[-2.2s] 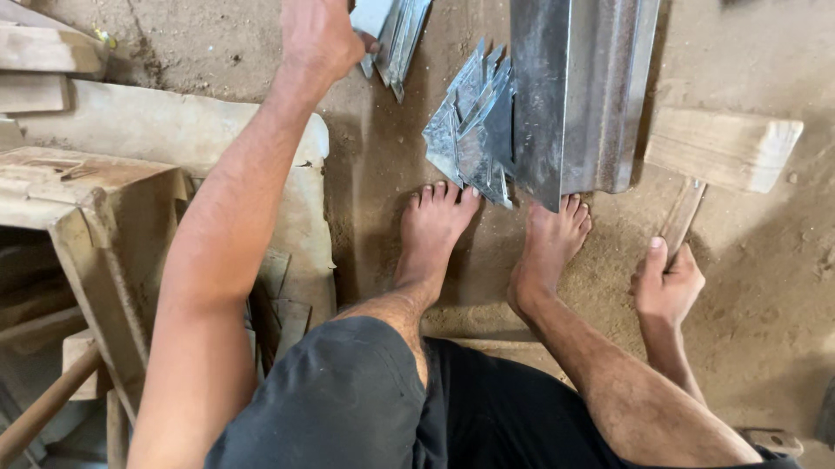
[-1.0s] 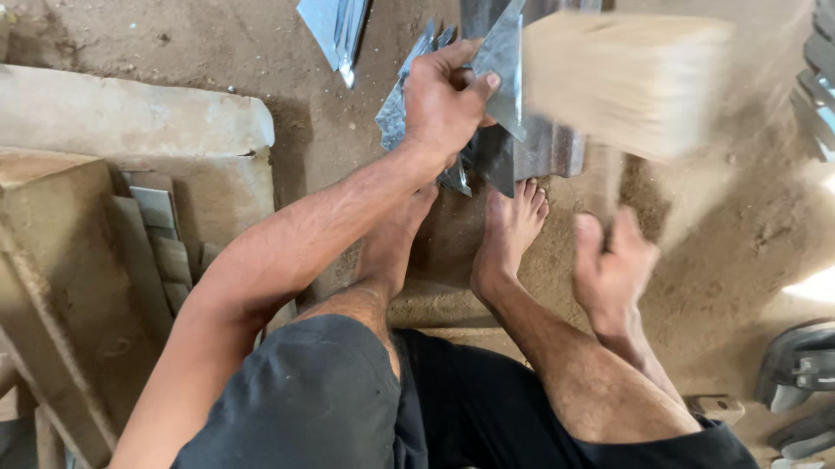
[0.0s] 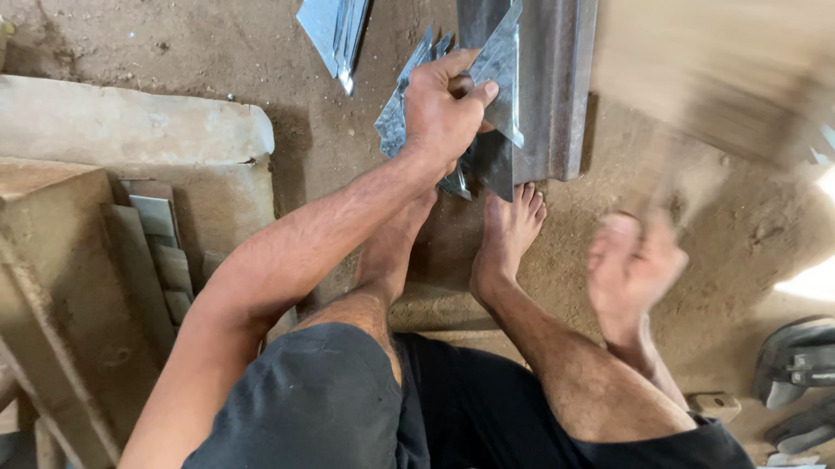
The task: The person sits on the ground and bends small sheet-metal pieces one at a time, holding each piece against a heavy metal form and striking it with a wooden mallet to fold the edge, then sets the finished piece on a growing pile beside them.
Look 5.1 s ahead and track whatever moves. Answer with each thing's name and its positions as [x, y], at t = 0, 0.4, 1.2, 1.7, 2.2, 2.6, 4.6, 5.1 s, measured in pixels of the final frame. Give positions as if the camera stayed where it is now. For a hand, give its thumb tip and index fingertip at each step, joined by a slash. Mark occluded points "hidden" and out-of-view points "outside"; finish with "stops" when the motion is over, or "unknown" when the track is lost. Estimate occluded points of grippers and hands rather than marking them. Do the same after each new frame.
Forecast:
wooden mallet: [715, 89] [678, 111] [646, 151] [646, 100] [785, 278] [775, 264] [654, 145] [707, 150]
triangular sheet-metal piece: [501, 73] [489, 124] [441, 149] hidden hidden hidden hidden hidden
triangular sheet-metal piece: hidden hidden [317, 2] [489, 76] [503, 77] [503, 78] hidden hidden
triangular sheet-metal piece: hidden hidden hidden hidden hidden hidden [312, 5] [389, 26]
left hand: [491, 90]/[485, 53] [495, 116]/[502, 91] [318, 25]/outside [480, 86]/[483, 74] [492, 86]/[497, 59] [494, 85]/[497, 56] [334, 16]/outside [378, 32]/[375, 5]
right hand: [616, 221]/[605, 212] [615, 208]/[614, 222] [604, 220]/[607, 225] [590, 218]/[587, 233] [637, 267]/[619, 250] [633, 273]/[621, 257] [602, 217]/[601, 227] [624, 232]/[615, 239]

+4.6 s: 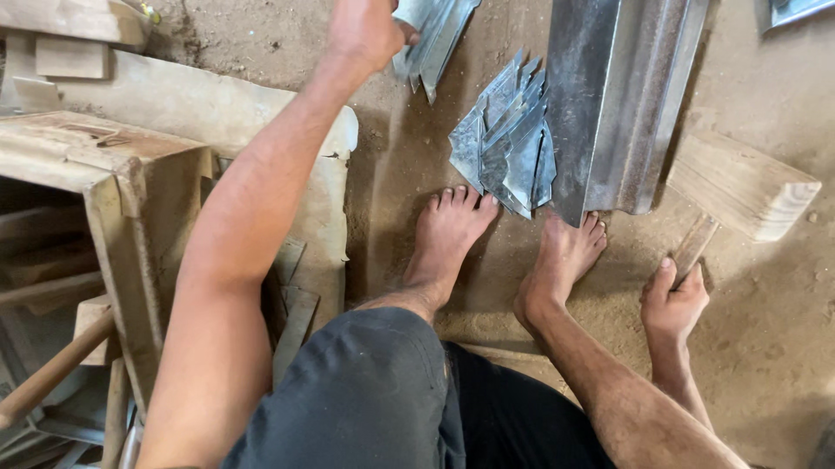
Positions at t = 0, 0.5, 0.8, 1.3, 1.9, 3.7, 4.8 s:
wooden mallet: [735, 193] [801, 206] [698, 139] [665, 147] [808, 255] [746, 187] [665, 148]
triangular sheet-metal piece: [411, 23] [486, 49] [588, 102] [585, 96] [590, 104] hidden hidden
triangular sheet-metal piece: hidden hidden hidden hidden hidden [410, 15] [579, 102]
left hand: [429, 35]/[401, 10] [474, 54]/[476, 29] [575, 116]/[584, 98] [574, 115]/[584, 87] [576, 115]/[582, 90] [418, 11]/outside [572, 115]/[583, 84]
right hand: [666, 259]/[663, 269] [693, 278]/[681, 284] [646, 254]/[638, 267] [650, 264]/[659, 266] [679, 280]/[666, 281] [682, 267]/[676, 288] [639, 258]/[646, 275]

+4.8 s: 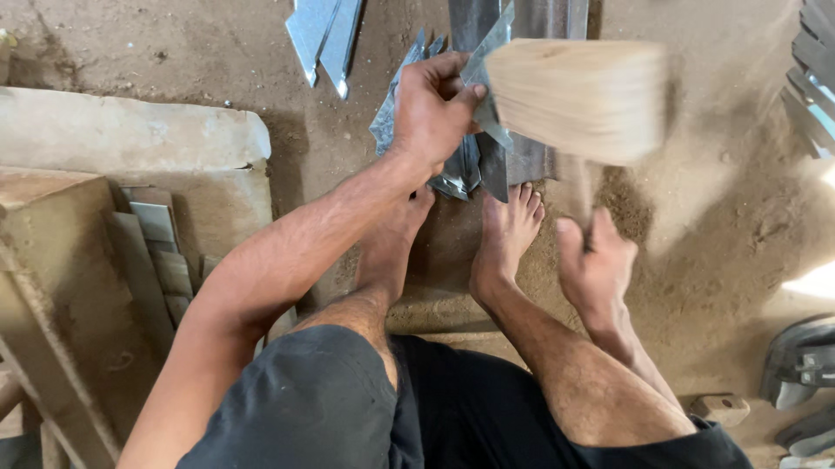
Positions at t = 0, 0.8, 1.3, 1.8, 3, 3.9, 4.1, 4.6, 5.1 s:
wooden mallet: [577, 111] [738, 141] [621, 78] [651, 143] [624, 100] [714, 193] [653, 96] [667, 121] [644, 144]
triangular sheet-metal piece: hidden hidden hidden [319, 3] [480, 80] [484, 82] [484, 79] [486, 80] [457, 198]
left hand: [480, 89]/[486, 56] [482, 91]/[488, 61] [483, 90]/[485, 64] [370, 79]/[357, 16] [472, 96]/[477, 65] [474, 94]/[468, 55] [473, 93]/[468, 57] [475, 95]/[471, 62] [444, 204]/[461, 199]
right hand: [569, 222]/[579, 236] [621, 241]/[607, 238] [583, 205]/[581, 218] [605, 218]/[609, 218] [586, 226]/[574, 231] [595, 246]/[585, 247] [583, 216]/[577, 221] [570, 206]/[569, 213] [598, 214]/[599, 217]

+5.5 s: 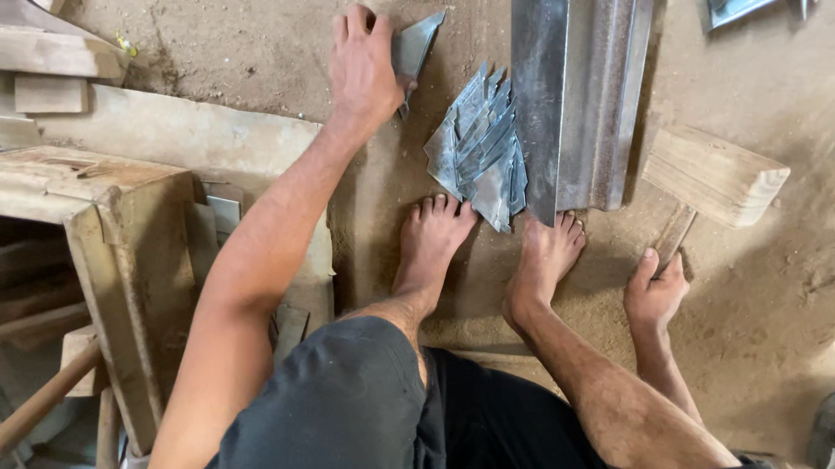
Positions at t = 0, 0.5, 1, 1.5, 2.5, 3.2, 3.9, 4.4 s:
wooden mallet: [708, 182] [741, 153] [826, 207] [762, 240] [694, 144] [714, 184] [728, 183] [715, 156]
triangular sheet-metal piece: [412, 55] [522, 103] [545, 102] [548, 103] [551, 105] hidden hidden hidden
triangular sheet-metal piece: hidden [412, 61] [412, 61] [412, 61] [412, 61] [418, 51] [395, 51] [516, 106]
left hand: [407, 82]/[388, 24] [508, 115]/[516, 92] [534, 117]/[539, 84] [536, 115]/[535, 80] [540, 116]/[549, 84] [427, 97]/[402, 29] [381, 56]/[385, 24] [505, 121]/[513, 98]
right hand: [651, 248]/[651, 251] [647, 254]/[638, 259] [690, 294]/[677, 281] [634, 268]/[639, 255] [636, 238]/[629, 242] [654, 248]/[659, 253] [660, 249]/[654, 256] [636, 259]/[630, 265]

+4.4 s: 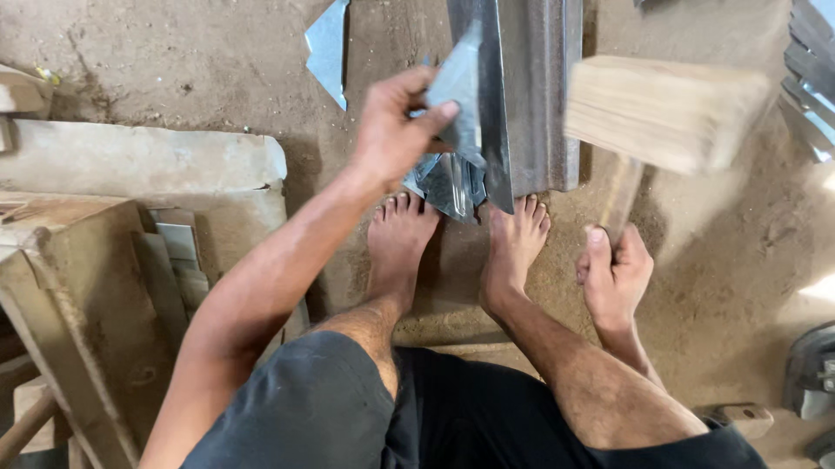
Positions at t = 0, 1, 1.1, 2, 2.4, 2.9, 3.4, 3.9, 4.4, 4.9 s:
wooden mallet: [659, 122] [743, 195] [742, 250] [780, 195] [662, 132] [654, 161] [680, 147] [602, 111] [666, 126] [731, 214]
triangular sheet-metal piece: [458, 94] [496, 101] [495, 100] [498, 101] [521, 178] hidden hidden hidden hidden hidden
triangular sheet-metal piece: [327, 50] [327, 50] [327, 50] [327, 50] [327, 50] [333, 43] [396, 74] [491, 93] stops
left hand: [452, 109]/[457, 85] [487, 114]/[490, 78] [488, 117]/[487, 79] [488, 119]/[491, 85] [488, 165]/[504, 159] [362, 74]/[329, 23] [400, 95]/[392, 52] [485, 107]/[490, 88] [487, 107]/[476, 74] [487, 111]/[478, 75]
right hand: [597, 233]/[593, 239] [633, 278]/[625, 255] [615, 266]/[605, 261] [641, 263]/[629, 238] [623, 222]/[623, 239] [611, 230]/[617, 234] [623, 237]/[618, 252] [588, 229]/[588, 250] [602, 229]/[602, 234] [614, 248]/[600, 254]

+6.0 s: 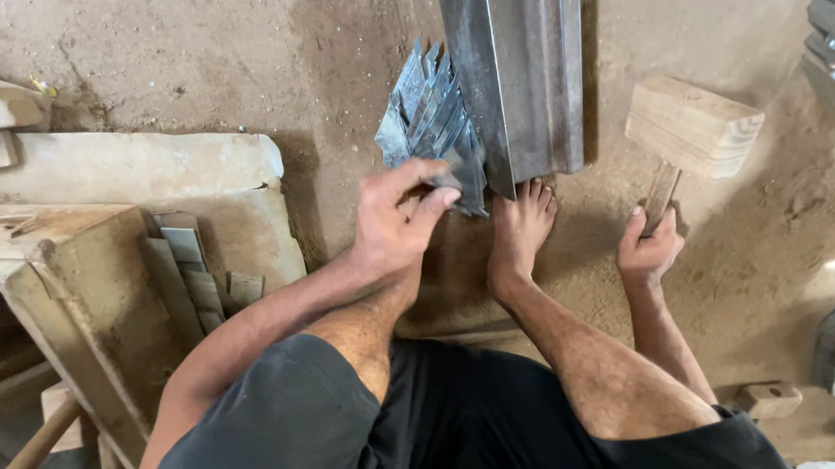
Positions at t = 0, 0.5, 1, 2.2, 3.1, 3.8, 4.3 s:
wooden mallet: [689, 134] [666, 138] stops
stack of sheet-metal pieces: [428, 117] [431, 119] [436, 125] [428, 122] [423, 119] [398, 130] [358, 33]
left hand: [451, 188]/[451, 168] [453, 190]/[475, 173] [416, 181]/[426, 174] [441, 160]/[450, 151] [425, 151]/[456, 135] [406, 137]/[412, 130] [378, 84]/[331, 31]

